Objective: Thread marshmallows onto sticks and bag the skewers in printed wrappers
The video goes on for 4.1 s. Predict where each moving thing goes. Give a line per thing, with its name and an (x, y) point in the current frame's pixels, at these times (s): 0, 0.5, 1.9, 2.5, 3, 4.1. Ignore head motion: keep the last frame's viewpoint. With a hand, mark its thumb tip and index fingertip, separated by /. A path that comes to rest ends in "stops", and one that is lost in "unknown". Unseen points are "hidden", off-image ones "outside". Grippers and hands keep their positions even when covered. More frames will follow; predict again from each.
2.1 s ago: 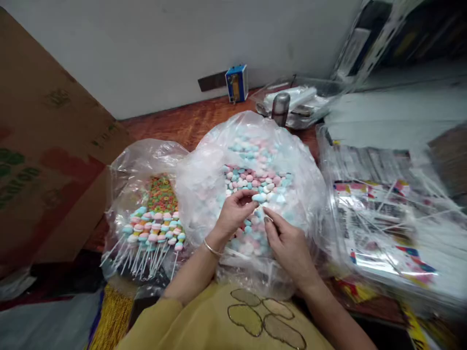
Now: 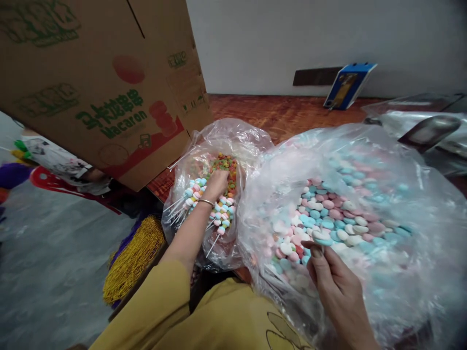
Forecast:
white skewer stick: (322, 250) (328, 252) (294, 244) (306, 246) (310, 249) (318, 255)
blue marshmallow: (322, 241) (327, 244) (291, 233) (305, 236) (308, 240) (320, 246)
red gummy ring: hidden hidden (282, 212) (302, 228) (305, 230) hidden
left hand: (225, 181)/(230, 180) (225, 187)/(233, 184) (286, 217)/(277, 210) (306, 225)/(298, 222) (308, 223)/(298, 217) (330, 237)/(323, 240)
right hand: (311, 250)/(301, 252) (316, 252)/(305, 254) (294, 251)/(280, 253) (308, 252)/(290, 245) (312, 256)/(295, 250) (318, 257)/(304, 251)

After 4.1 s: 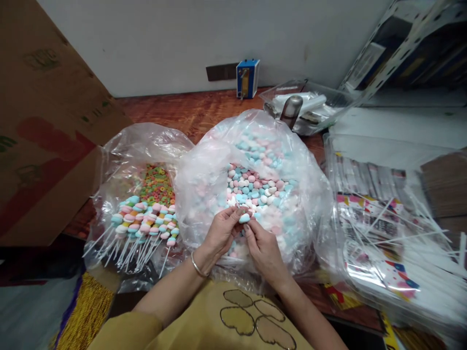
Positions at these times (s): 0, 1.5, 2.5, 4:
white skewer stick: (246, 226) (275, 221) (266, 223) (253, 218)
blue marshmallow: (244, 218) (272, 213) (263, 215) (251, 212)
red gummy ring: hidden (271, 209) (261, 210) (249, 206)
green gummy ring: hidden (270, 206) (260, 207) (248, 205)
pale blue marshmallow: hidden (254, 192) (257, 197) (247, 199)
left hand: (244, 209)/(246, 212) (256, 195)/(254, 189) (260, 202)/(256, 196) (158, 188)/(161, 186)
right hand: (245, 227)/(237, 227) (275, 224)/(267, 228) (266, 225)/(264, 237) (249, 221)/(249, 229)

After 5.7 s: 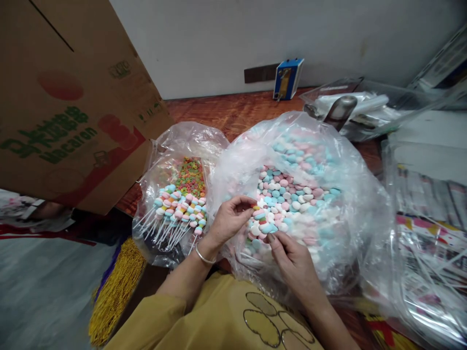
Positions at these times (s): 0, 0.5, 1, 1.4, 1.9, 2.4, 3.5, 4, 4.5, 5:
white skewer stick: (271, 235) (272, 235) (274, 235) (267, 233) (268, 236) (294, 227) (319, 226) stops
blue marshmallow: (269, 228) (269, 230) (271, 229) (265, 226) (279, 222) (292, 218) (317, 218) stops
red gummy ring: (264, 223) (265, 224) (267, 225) (263, 221) (277, 216) (290, 211) (316, 212) stops
green gummy ring: hidden (264, 222) (263, 220) (263, 219) hidden hidden (315, 209) (314, 209) (320, 208) (326, 207)
pale blue marshmallow: (260, 216) (262, 217) (263, 219) (262, 214) (276, 210) (289, 206) (315, 205) stops
yellow gummy ring: (255, 207) (258, 209) (260, 213) (268, 209) (278, 205) (288, 201) (314, 198) stops
left hand: (260, 212)/(256, 205) (256, 207)/(256, 203) (261, 212)/(260, 209) (264, 201)/(266, 206) (264, 199)/(266, 212) (259, 182)/(268, 182) (284, 184)/(288, 179) (272, 182)/(276, 181) (285, 180)/(289, 180) (283, 184)/(284, 184)
right hand: (269, 237)/(267, 250) (271, 235)/(266, 245) (272, 237)/(270, 249) (266, 237)/(260, 240) (268, 240)/(259, 235) (294, 229)/(287, 239) (318, 229)/(310, 240) stops

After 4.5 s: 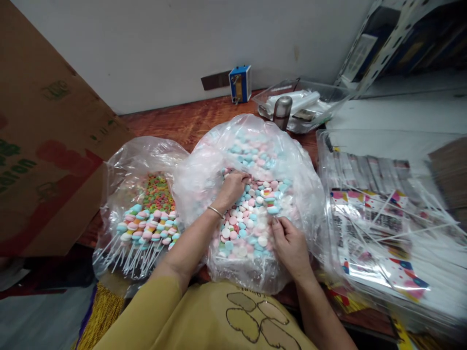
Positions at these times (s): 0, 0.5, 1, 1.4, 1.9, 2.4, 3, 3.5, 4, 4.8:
white skewer stick: (274, 217) (275, 217) (283, 218) (269, 216) (259, 233) (263, 236) (254, 235) (250, 234) (248, 236) (240, 239)
blue marshmallow: (273, 209) (273, 210) (282, 205) (267, 205) (256, 226) (259, 228) (250, 227) (248, 226) (247, 230) (239, 229)
red gummy ring: (271, 204) (271, 205) (281, 199) (266, 199) (252, 220) (255, 224) (248, 221) hidden hidden hidden
green gummy ring: (274, 200) (278, 198) (281, 196) (265, 197) (251, 219) (254, 221) hidden hidden hidden hidden
pale blue marshmallow: (269, 198) (270, 200) (281, 191) (264, 192) (248, 213) (251, 216) (245, 214) (244, 215) (242, 219) (235, 216)
yellow gummy ring: (267, 193) (268, 193) (280, 184) (263, 185) (245, 208) (247, 211) (242, 209) (241, 209) hidden hidden
pale pink marshmallow: hidden hidden (257, 196) (252, 207) (238, 199) (241, 204) (238, 203) (238, 202) (240, 205) (231, 203)
left hand: (247, 179)/(252, 179) (246, 183)/(248, 182) (261, 196)/(259, 189) (254, 212)/(253, 204) (240, 201)/(238, 196) (242, 208)/(242, 201) (236, 197)/(236, 199) (239, 198)/(241, 196) (240, 200)/(242, 204) (225, 195)/(234, 204)
right hand: (273, 220)/(270, 229) (273, 221)/(271, 230) (270, 217)/(270, 219) (261, 217)/(259, 220) (257, 236)/(251, 238) (261, 240)/(262, 250) (251, 236)/(244, 242) (248, 236)/(246, 248) (249, 238)/(249, 252) (241, 246)/(240, 253)

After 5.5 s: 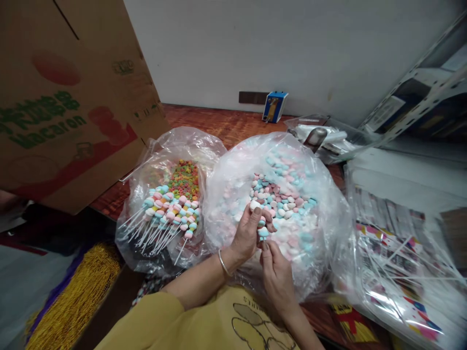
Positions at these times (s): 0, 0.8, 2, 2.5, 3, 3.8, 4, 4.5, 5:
white skewer stick: (263, 242) (252, 254) hidden hidden hidden hidden hidden hidden hidden
blue marshmallow: (263, 232) (249, 247) hidden hidden hidden hidden hidden hidden hidden
pale blue marshmallow: (261, 221) (248, 233) hidden hidden hidden hidden hidden hidden hidden
pale pink marshmallow: (255, 206) (247, 217) hidden hidden hidden hidden hidden hidden hidden
white skewer stick: hidden hidden hidden (248, 238) (253, 229) (241, 212) (264, 223) (307, 228) (303, 231)
left hand: (261, 207)/(264, 210) (242, 211)/(251, 220) (237, 253)/(245, 244) (253, 240)/(255, 235) (255, 223)/(254, 225) (256, 208)/(253, 224) (276, 218)/(273, 230) (267, 216)/(263, 214) (269, 204)/(269, 204)
right hand: (263, 245)/(259, 256) (249, 254)/(247, 266) (248, 265)/(242, 260) (254, 244)/(245, 244) (258, 234)/(249, 231) (276, 255)/(268, 239) (277, 246)/(266, 231) (307, 241)/(296, 232) (304, 240)/(292, 232)

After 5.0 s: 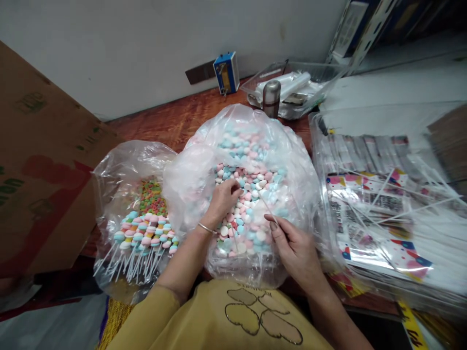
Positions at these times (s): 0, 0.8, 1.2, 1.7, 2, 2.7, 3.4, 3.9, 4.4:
white skewer stick: (271, 213) (270, 214) (275, 213) (243, 210) (243, 211) (243, 215) (244, 214) (240, 218) (212, 242)
pale pink marshmallow: hidden hidden (241, 189) (228, 192) (229, 194) (234, 203) (240, 204) (235, 206) (204, 229)
left hand: (240, 191)/(240, 191) (238, 196)/(244, 197) (245, 191)/(242, 188) (229, 192)/(227, 189) (231, 196)/(228, 192) (236, 205)/(235, 202) (162, 209)/(167, 208) (170, 205)/(173, 205) (173, 218)/(176, 213)
right hand: (271, 224)/(262, 217) (269, 223)/(261, 217) (270, 223)/(269, 201) (251, 230)/(244, 207) (250, 232)/(243, 209) (241, 227)/(240, 208) (240, 227)/(242, 217) (236, 228)/(238, 220) (215, 252)/(208, 239)

